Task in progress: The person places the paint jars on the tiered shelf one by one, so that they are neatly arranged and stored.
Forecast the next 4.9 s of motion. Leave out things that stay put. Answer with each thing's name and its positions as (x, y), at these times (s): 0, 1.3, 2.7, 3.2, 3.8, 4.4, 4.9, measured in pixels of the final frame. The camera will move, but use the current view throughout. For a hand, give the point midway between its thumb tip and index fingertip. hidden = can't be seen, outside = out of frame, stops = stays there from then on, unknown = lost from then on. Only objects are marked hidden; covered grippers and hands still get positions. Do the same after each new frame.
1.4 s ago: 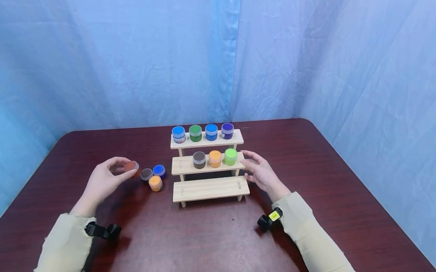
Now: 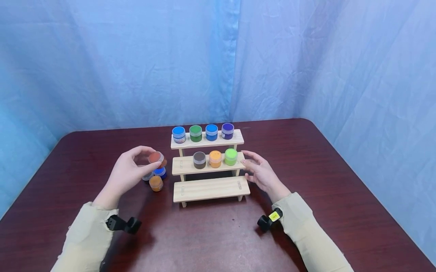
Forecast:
reddish-brown paint jar: (157, 159) (179, 160) stops
left hand: (163, 158) (186, 158) (188, 159) (186, 157) (172, 154) (157, 159) (148, 164)

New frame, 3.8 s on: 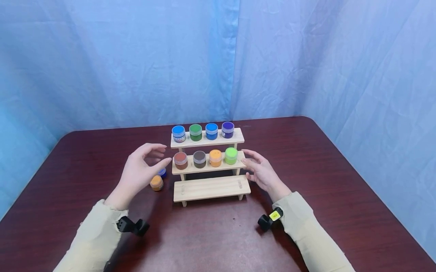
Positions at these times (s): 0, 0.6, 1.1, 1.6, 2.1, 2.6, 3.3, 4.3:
left hand: (172, 154) (157, 158) (148, 164) (146, 167) (149, 168) (151, 167) (153, 170) (154, 171)

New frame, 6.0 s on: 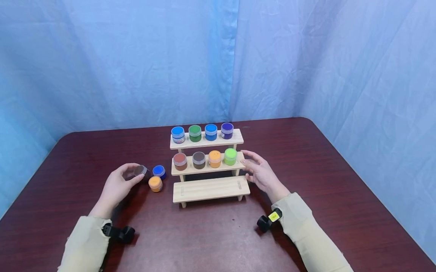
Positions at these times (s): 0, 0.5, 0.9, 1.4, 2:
dark brown paint jar: (142, 172) (141, 168) (142, 165) (147, 161) hidden
left hand: (146, 169) (145, 166) (146, 163) (152, 158) unknown

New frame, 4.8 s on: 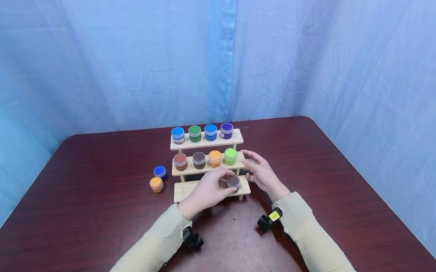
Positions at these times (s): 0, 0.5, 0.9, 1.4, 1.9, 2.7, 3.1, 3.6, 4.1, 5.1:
left hand: (239, 181) (240, 181) (240, 181) (239, 181) (237, 180) (222, 183) (208, 184) (183, 183) (167, 180) (163, 178)

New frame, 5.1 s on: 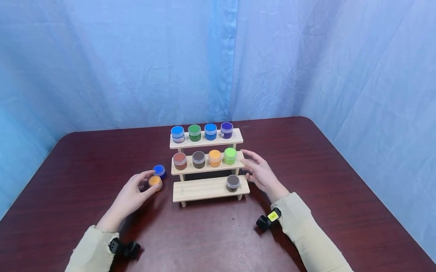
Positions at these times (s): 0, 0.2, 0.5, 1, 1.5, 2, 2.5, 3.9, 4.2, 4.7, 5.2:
orange paint jar: (155, 183) (155, 183) (155, 182) (155, 183) (155, 183) (155, 183) (154, 182) (150, 173) (149, 172) (153, 170) (160, 168)
left hand: (162, 177) (163, 179) (163, 180) (162, 180) (161, 180) (162, 180) (161, 178) (157, 169) (157, 168) (161, 167) (166, 165)

